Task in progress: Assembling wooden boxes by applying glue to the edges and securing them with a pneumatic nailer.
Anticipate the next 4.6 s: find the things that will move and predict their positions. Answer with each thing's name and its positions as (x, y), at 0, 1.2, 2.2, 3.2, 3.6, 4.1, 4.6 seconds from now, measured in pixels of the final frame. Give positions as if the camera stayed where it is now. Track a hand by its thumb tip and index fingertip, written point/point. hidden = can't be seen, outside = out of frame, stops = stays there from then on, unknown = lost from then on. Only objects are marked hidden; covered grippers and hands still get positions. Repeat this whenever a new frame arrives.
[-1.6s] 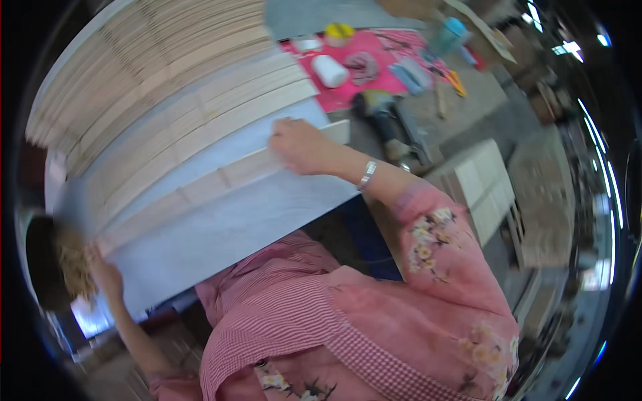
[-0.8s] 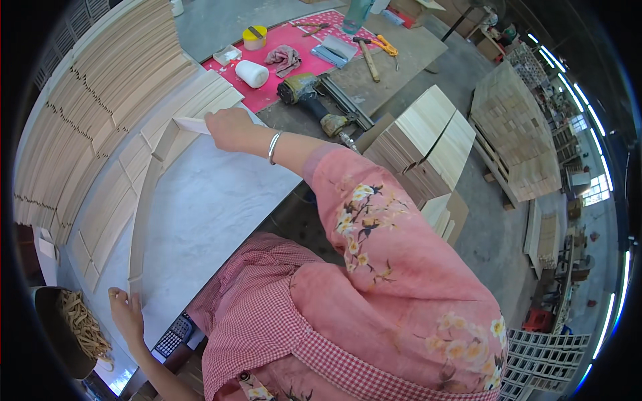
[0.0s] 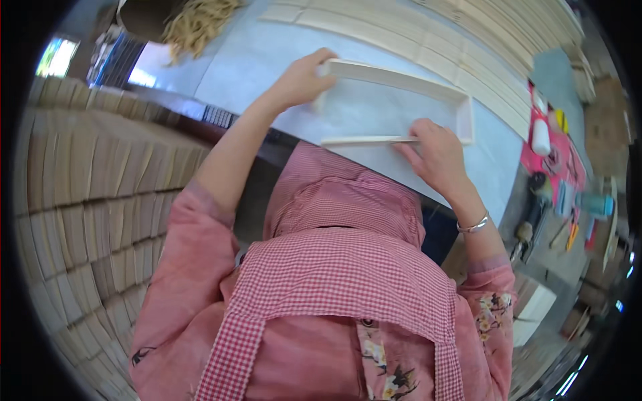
grooved wooden strip folding into a box frame: (393, 103) (386, 98) (358, 112) (377, 101) (376, 101) (394, 100) (390, 106)
tan rubber band: hidden hidden hidden hidden (332, 66) (348, 82) (408, 101)
left hand: (325, 79)/(333, 63) (328, 123)/(331, 66) (341, 133)/(340, 77) (330, 128)/(334, 74) (327, 128)/(325, 66) (329, 123)/(328, 65) (318, 124)/(323, 69)
right hand: (399, 144)/(412, 140) (354, 129)/(340, 105) (234, 25)/(233, 20) (305, 4)/(309, 9) (339, 67)/(343, 71) (325, 131)/(342, 121) (475, 160)/(475, 146)

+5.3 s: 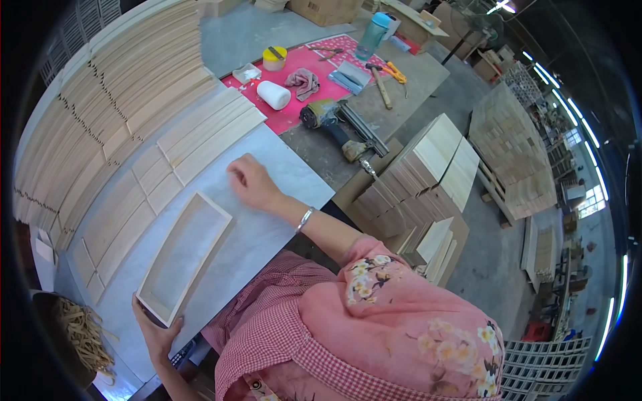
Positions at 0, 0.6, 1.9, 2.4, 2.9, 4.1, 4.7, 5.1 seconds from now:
grooved wooden strip folding into a box frame: (185, 259) (188, 254) (178, 263) (184, 262) (184, 262) (198, 270) (188, 260) (188, 260)
left hand: (178, 324)/(136, 291) (179, 332)/(146, 304) (162, 325)/(153, 311) (172, 325)/(161, 312) (177, 325)/(155, 310) (188, 332)/(151, 296) (183, 332)/(143, 300) (145, 358)/(157, 366)
right hand: (230, 189)/(227, 178) (160, 307)/(144, 281) (207, 226)/(203, 208) (240, 212)/(245, 223) (248, 216)/(246, 210) (273, 236)/(233, 194) (257, 207)/(223, 173) (273, 103)/(287, 87)

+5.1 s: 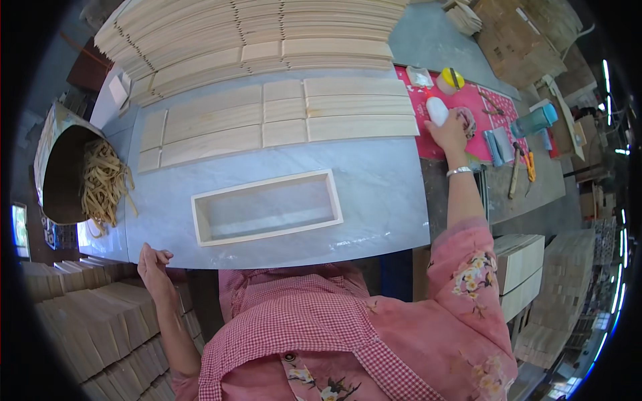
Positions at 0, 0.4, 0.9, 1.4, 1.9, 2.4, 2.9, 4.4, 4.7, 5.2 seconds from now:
white glue bottle with red nozzle: (437, 111) (383, 114) (321, 185) (356, 186) (360, 198) (312, 178) (281, 194) (258, 211) (239, 231) (237, 221)
crumpled pink rag: (466, 121) (466, 121) (465, 116) (450, 116) (446, 120) (454, 120) stops
left hand: (152, 247)/(158, 260) (257, 192)/(252, 167) (321, 199)/(314, 165) (356, 201)/(343, 180) (356, 227)/(349, 197) (319, 190)/(319, 155) (269, 201)/(279, 164) (192, 272)/(201, 270) (199, 271)/(209, 270) (197, 271)/(208, 271)
right hand: (429, 122)/(448, 116) (366, 136)/(391, 115) (450, 110)/(459, 106) (439, 125)/(448, 119) (443, 127)/(451, 125) (410, 118)/(420, 107) (280, 214)/(301, 170) (273, 211)/(276, 169) (255, 234)/(249, 195) (251, 223)/(247, 186)

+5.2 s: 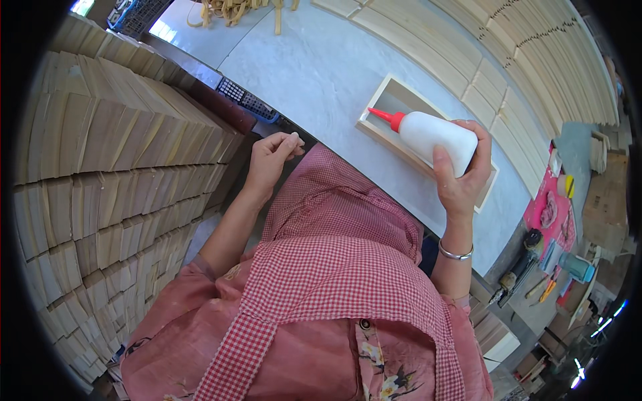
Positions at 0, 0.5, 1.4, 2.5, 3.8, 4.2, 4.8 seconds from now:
white glue bottle with red nozzle: (434, 139) (446, 116) (496, 166) (516, 234) (456, 190) (485, 227) (505, 258)
left hand: (294, 137)/(302, 146) (288, 138)/(295, 146) (286, 140)/(291, 150) (288, 142)/(291, 150) (282, 147)/(284, 168) (290, 144)/(291, 165) (291, 141)/(292, 160)
right hand: (432, 150)/(461, 122) (443, 124)/(472, 104) (493, 170)/(517, 160) (512, 238)/(531, 229) (452, 193)/(480, 176) (482, 230)/(506, 216) (501, 261)/(520, 253)

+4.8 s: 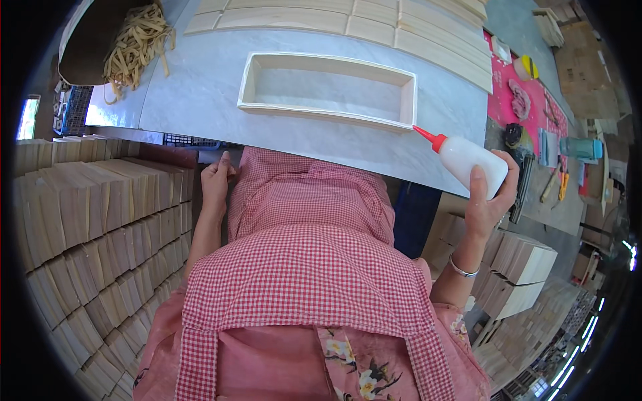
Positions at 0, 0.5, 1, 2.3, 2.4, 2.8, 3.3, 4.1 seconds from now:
white glue bottle with red nozzle: (470, 164) (513, 102) (509, 84) stops
thin rectangular wooden panel: hidden hidden hidden (569, 255) (560, 195) (315, 105) (325, 63) (316, 81)
left hand: (224, 155)/(233, 171) (217, 159)/(226, 175) (201, 153)/(211, 164) (224, 168)/(225, 160) (241, 173)/(243, 160) (240, 116)/(251, 106) (225, 97)/(228, 85) (246, 109)/(242, 103)
right hand: (475, 171)/(495, 153) (506, 110)/(524, 116) (511, 90)/(522, 99) (566, 249)/(568, 261) (549, 204)/(571, 190) (356, 157)/(328, 90) (398, 114)/(387, 54) (390, 118)/(379, 69)

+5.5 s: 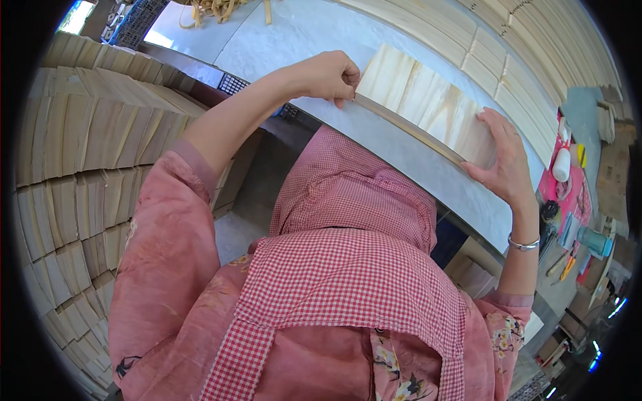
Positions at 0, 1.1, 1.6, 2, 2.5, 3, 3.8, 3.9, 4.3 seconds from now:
thin rectangular wooden panel: (426, 103) (445, 117) (447, 118) (448, 118) (454, 120) (453, 119) (456, 119) (458, 119) (469, 122)
left hand: (349, 95)/(352, 98) (339, 96)/(337, 88) (332, 93)/(332, 87) (332, 93)/(330, 85) (339, 94)/(336, 86) (341, 97)/(337, 89) (347, 108)/(340, 102) (350, 109)/(343, 101) (450, 148)/(446, 116)
right hand: (469, 163)/(480, 117) (487, 183)/(483, 181) (479, 177)/(474, 181) (482, 184)/(482, 182) (486, 185)/(486, 187) (489, 184)/(489, 182) (493, 180)/(494, 182) (493, 180)/(494, 182) (532, 219)/(547, 215)

